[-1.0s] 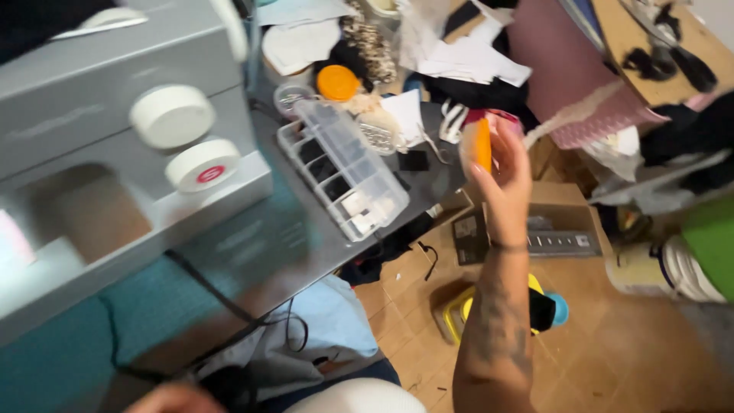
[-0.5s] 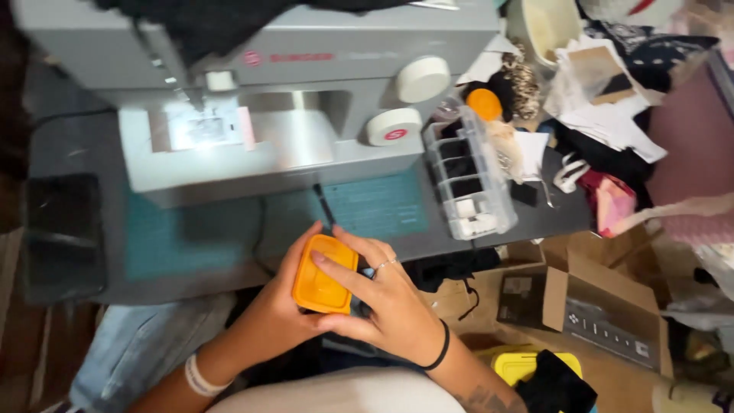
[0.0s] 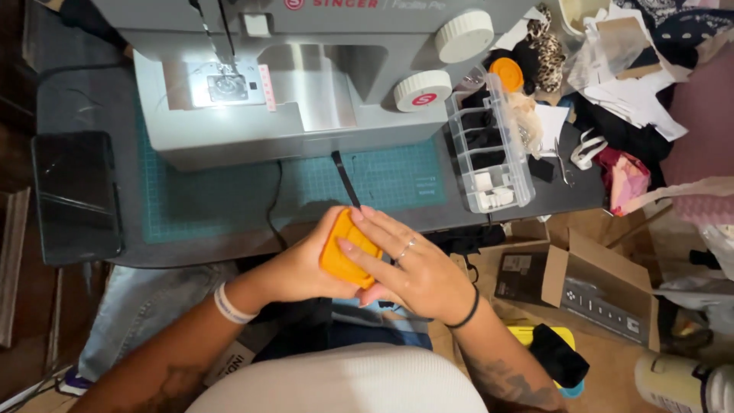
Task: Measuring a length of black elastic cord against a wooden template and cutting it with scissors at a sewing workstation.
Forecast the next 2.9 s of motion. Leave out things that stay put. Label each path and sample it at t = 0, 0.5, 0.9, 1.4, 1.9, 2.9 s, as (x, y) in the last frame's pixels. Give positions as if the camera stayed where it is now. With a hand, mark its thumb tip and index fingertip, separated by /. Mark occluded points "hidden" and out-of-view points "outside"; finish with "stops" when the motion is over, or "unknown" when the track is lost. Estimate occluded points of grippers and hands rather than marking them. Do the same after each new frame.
small clear container of metal fittings: (470, 204) (397, 221) (401, 209) (410, 188) (416, 177) (407, 166)
orange rectangular lid: (350, 249) (409, 203) (440, 177) (413, 166) (400, 168) (400, 168)
left hand: (363, 295)/(366, 219) (417, 255)/(406, 203) (418, 245)/(405, 180) (423, 215)/(412, 154) (407, 209)/(388, 145) (334, 246)/(342, 254)
right hand: (356, 301)/(344, 245) (429, 224)/(415, 195) (476, 172)/(463, 178) (452, 161)/(449, 147) (407, 200)/(431, 161) (410, 172)/(406, 166)

